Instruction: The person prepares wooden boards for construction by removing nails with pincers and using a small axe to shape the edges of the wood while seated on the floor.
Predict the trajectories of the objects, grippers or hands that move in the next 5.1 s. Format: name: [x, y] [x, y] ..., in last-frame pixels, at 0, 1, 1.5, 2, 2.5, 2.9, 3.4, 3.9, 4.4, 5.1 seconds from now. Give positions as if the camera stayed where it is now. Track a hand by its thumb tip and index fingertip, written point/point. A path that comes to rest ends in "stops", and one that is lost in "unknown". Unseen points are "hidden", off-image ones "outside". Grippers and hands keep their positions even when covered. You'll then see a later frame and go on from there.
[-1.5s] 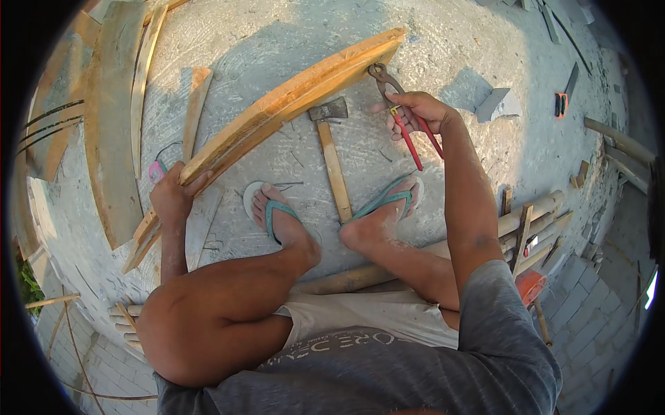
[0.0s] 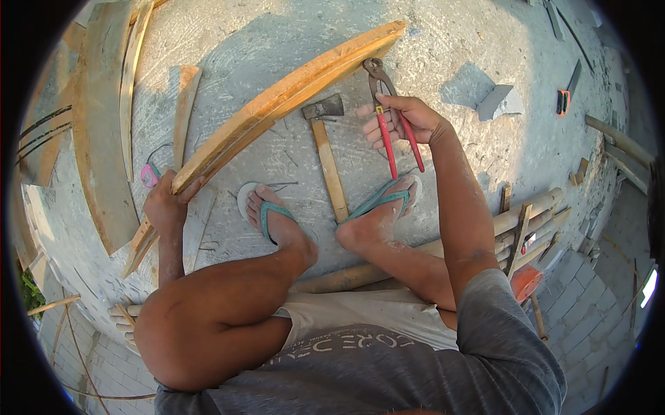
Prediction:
long wooden board with nails: [249, 122] [246, 126] [243, 122] [221, 128] [225, 134] [243, 161] [204, 139] [217, 136] [295, 146] [293, 148]
red-handled pincers: [392, 110] [393, 114] [352, 114] [329, 137] [355, 166] [353, 207] [343, 195] [346, 189] [337, 221] [343, 224]
left hand: [199, 177]/[177, 182] [200, 176]/[177, 180] [192, 167]/[170, 174] [188, 168]/[165, 167] [215, 158]/[196, 140] [256, 165]/[243, 149] [189, 153]/[163, 134] [168, 193]/[148, 184] [274, 188]/[278, 161] [270, 185]/[279, 153]
right hand: [381, 89]/[361, 109] [377, 90]/[366, 114] [349, 83]/[336, 106] [327, 121]/[317, 113] [349, 150]/[339, 135] [342, 209]/[340, 205] [328, 197]/[328, 197] [338, 190]/[333, 184] [336, 229]/[328, 208] [340, 224]/[323, 218]

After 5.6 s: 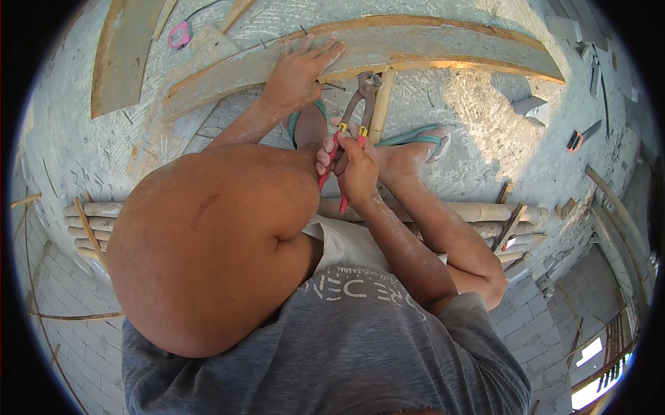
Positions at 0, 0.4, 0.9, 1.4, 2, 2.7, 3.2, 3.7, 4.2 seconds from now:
long wooden board with nails: [355, 49] [354, 49] [357, 46] [361, 54] [352, 58] [359, 66] [360, 82] [361, 74] [354, 69]
red-handled pincers: [352, 131] [395, 127] [354, 125] [397, 132] [349, 141] [427, 139] [429, 141] [427, 143] [425, 122]
left hand: [312, 74]/[343, 41] [312, 78]/[342, 43] [317, 73]/[345, 37] [319, 81]/[346, 50] [313, 79]/[344, 48] [320, 86]/[353, 55] [324, 107]/[359, 80] [319, 93]/[358, 69] [312, 90]/[353, 66]
right hand: [342, 134]/[333, 121] [392, 117]/[368, 117] [346, 123]/[342, 110] [395, 117]/[370, 121] [344, 126]/[332, 133] [436, 167]/[450, 121] [442, 150]/[432, 113] [429, 159]/[437, 115] [427, 127]/[428, 114]

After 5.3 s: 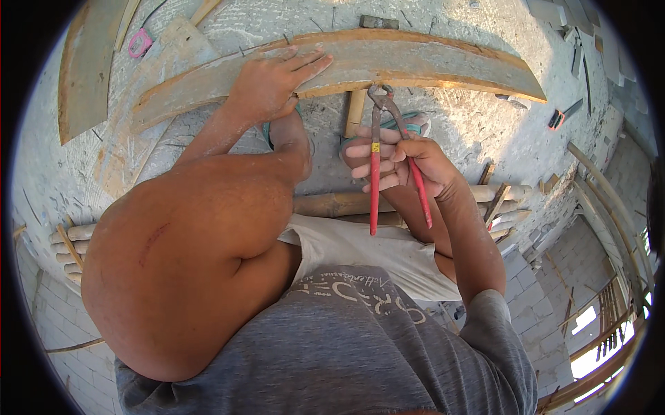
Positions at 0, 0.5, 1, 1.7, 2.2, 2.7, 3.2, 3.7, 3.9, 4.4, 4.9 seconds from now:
long wooden board with nails: [338, 62] [344, 61] [338, 61] [356, 67] [354, 67] [348, 64] [344, 70] [364, 58] [347, 64] [353, 53] [380, 43]
red-handled pincers: [392, 147] [400, 146] [383, 144] [360, 177] [392, 149] [381, 151] [393, 149] [364, 135] [388, 146] [346, 131] [376, 136]
left hand: [287, 88]/[332, 56] [288, 88]/[332, 57] [286, 89]/[327, 57] [306, 90]/[337, 62] [294, 90]/[326, 58] [281, 95]/[323, 57] [282, 93]/[322, 59] [304, 83]/[315, 68] [294, 92]/[317, 60] [293, 92]/[314, 54] [280, 96]/[299, 57]
right hand: [392, 141]/[361, 132] [402, 144]/[370, 143] [373, 126]/[357, 123] [355, 180]/[348, 181] [393, 154]/[386, 132] [386, 156]/[366, 143] [394, 146]/[370, 145] [353, 131]/[341, 121] [389, 130]/[366, 128] [330, 134]/[331, 121] [383, 116]/[367, 118]

